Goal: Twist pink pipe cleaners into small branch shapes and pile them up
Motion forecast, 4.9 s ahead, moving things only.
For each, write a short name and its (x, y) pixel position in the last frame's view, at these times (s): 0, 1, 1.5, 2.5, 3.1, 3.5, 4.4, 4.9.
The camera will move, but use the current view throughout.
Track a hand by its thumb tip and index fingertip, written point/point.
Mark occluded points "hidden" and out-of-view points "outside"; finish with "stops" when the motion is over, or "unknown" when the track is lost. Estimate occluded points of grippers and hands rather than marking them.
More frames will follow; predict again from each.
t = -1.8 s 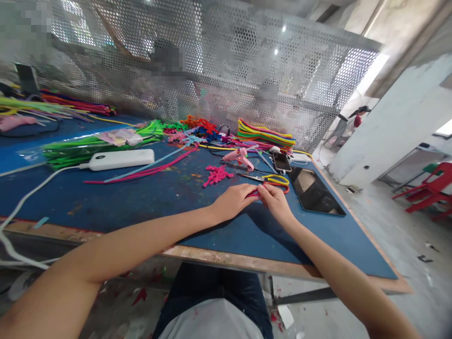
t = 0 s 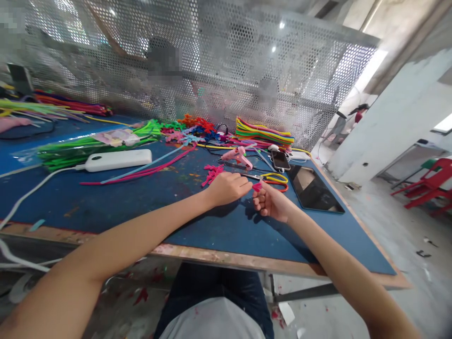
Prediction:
pink pipe cleaner branch: (256, 187) (256, 192) (256, 192) (257, 191) (256, 195) (239, 205) (248, 187) (257, 183)
left hand: (248, 188)/(245, 190) (253, 195)/(253, 197) (249, 190)/(250, 191) (250, 193)/(251, 197) (250, 194)/(249, 196) (253, 202)/(248, 207) (251, 185)/(250, 185) (256, 192)/(254, 195)
right hand: (259, 183)/(255, 197) (258, 191)/(260, 201) (262, 182)/(256, 199) (254, 193)/(253, 199) (260, 185)/(250, 199) (258, 203)/(251, 202) (255, 199)/(249, 196) (259, 186)/(259, 188)

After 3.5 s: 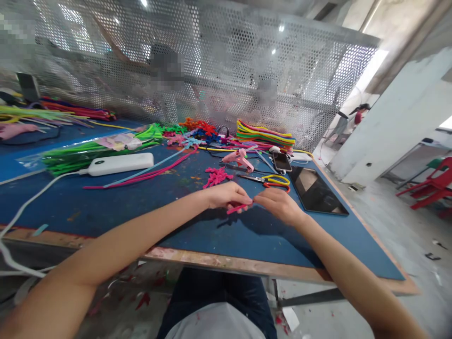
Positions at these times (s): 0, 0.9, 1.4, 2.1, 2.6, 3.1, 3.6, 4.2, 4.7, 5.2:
pink pipe cleaner branch: (240, 207) (250, 189) (258, 185) (260, 190) (259, 197) (259, 190) (257, 187) stops
left hand: (254, 204)/(249, 210) (252, 187)/(251, 187) (258, 195)/(256, 197) (254, 191)/(258, 193) (258, 201)/(260, 196) (259, 198)/(255, 198) (258, 196)/(256, 196) (259, 196)/(256, 195) (256, 194)/(250, 191) (248, 188)/(252, 185)
right hand: (259, 205)/(252, 204) (257, 202)/(251, 198) (261, 188)/(261, 190) (264, 188)/(271, 180) (267, 189)/(269, 181) (262, 193)/(266, 180) (267, 192)/(260, 191) (260, 194)/(257, 197) (254, 197)/(254, 195) (256, 194)/(256, 196)

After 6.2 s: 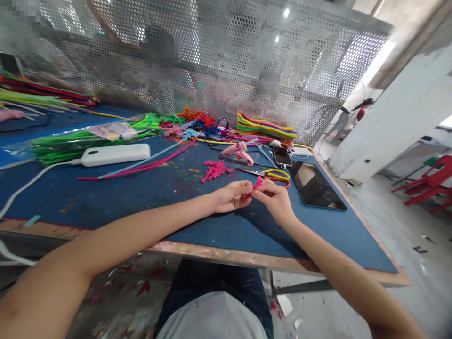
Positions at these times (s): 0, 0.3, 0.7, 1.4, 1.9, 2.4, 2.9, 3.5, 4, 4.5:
pink pipe cleaner branch: (257, 186) (260, 196) (262, 198) (256, 189) (258, 193) (256, 190) (257, 187) (260, 193) (255, 189) (255, 191)
left hand: (254, 189)/(252, 188) (254, 201)/(257, 199) (256, 195)/(251, 196) (254, 193)/(256, 189) (254, 195)/(255, 195) (254, 191)/(250, 198) (260, 188)/(257, 190) (257, 198)/(255, 200) (251, 189)/(252, 188) (256, 190)/(245, 198)
right hand: (253, 193)/(253, 194) (250, 202)/(256, 206) (250, 201)/(254, 199) (258, 183)/(263, 195) (255, 189)/(263, 195) (256, 185)/(261, 196) (259, 185)/(259, 194) (260, 194)/(256, 185) (256, 188)/(254, 194) (260, 197)/(252, 196)

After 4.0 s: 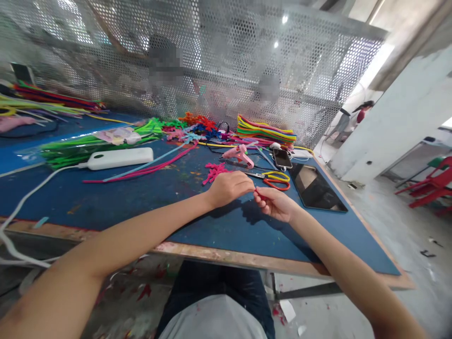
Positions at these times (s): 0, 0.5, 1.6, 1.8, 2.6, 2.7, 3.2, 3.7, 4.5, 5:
pink pipe cleaner branch: (256, 191) (255, 193) (254, 175) (259, 185) (259, 196) (258, 197) (255, 193) (258, 181) (231, 180) (231, 180)
red and yellow scissors: (270, 178) (270, 178) (270, 178) (270, 178) (270, 178) (270, 178) (270, 178) (270, 178) (260, 176) (262, 177)
left hand: (251, 192)/(253, 190) (257, 192)/(245, 200) (253, 186)/(255, 190) (256, 193)/(257, 198) (256, 202)/(253, 202) (256, 202)/(253, 201) (252, 197)/(250, 198) (255, 190)/(251, 190) (214, 148)/(212, 157) (222, 172)/(226, 171)
right hand: (256, 190)/(255, 196) (260, 199)/(253, 198) (259, 185)/(257, 183) (258, 187)/(257, 191) (262, 197)/(262, 198) (261, 199)/(262, 201) (258, 191)/(264, 197) (270, 177)/(269, 176) (267, 181)/(268, 179) (267, 183)/(267, 181)

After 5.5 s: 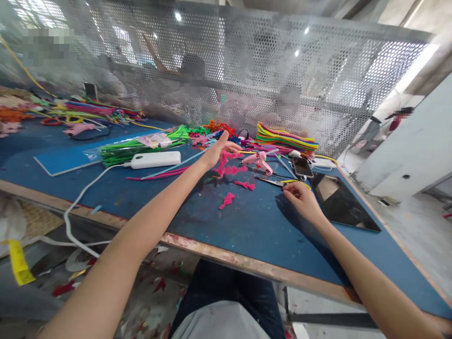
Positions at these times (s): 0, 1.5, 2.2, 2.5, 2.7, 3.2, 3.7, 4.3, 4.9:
red and yellow scissors: (282, 185) (317, 179) (328, 178) (325, 179) (323, 180) (296, 191) (293, 193) (302, 187) (311, 183)
pink pipe cleaner branch: (232, 170) (248, 176) (314, 206) (330, 211) (297, 175) (285, 167) (278, 170) (273, 171) (259, 190)
bunch of pink pipe cleaner branches: (222, 167) (220, 183) stops
left hand: (226, 132)/(242, 151) (253, 169)/(254, 174) (314, 207)/(310, 216) (328, 209)/(323, 221) (303, 176)/(303, 182) (283, 172)/(282, 159) (284, 175)/(269, 165) (282, 173)/(269, 166) (266, 185)/(268, 187)
right hand: (285, 192)/(284, 190) (303, 177)/(299, 187) (317, 172)/(300, 178) unknown

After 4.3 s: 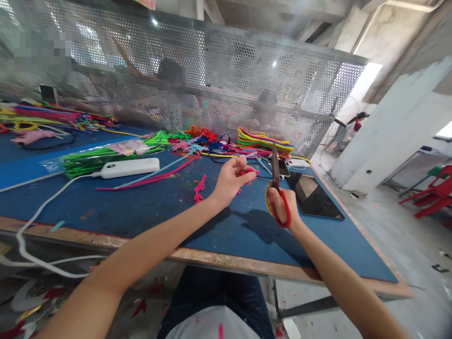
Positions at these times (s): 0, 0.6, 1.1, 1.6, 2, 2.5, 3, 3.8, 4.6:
pink pipe cleaner branch: (232, 187) (232, 187) (234, 184) (246, 173) (244, 173) (248, 178) (246, 176) (251, 190) (242, 212)
red and yellow scissors: (276, 186) (285, 182) (281, 182) (270, 190) (268, 191) (265, 196) (265, 197) (278, 189) (280, 186)
pink pipe cleaner branch: (249, 173) (239, 192) (235, 214) stops
left hand: (257, 174)/(246, 169) (245, 187)/(248, 189) (231, 185)/(228, 185) (243, 173)/(238, 173) (245, 173)/(243, 173) (249, 180)/(248, 181) (250, 178)/(248, 179) (253, 186)/(252, 187) (248, 193)/(251, 191)
right hand: (270, 189)/(271, 205) (274, 183)/(271, 182) (273, 183)/(270, 185) (262, 194)/(269, 195) (261, 197)/(270, 197) (255, 201)/(266, 206) (257, 201)/(266, 205) (268, 192)/(268, 190) (269, 188)/(271, 187)

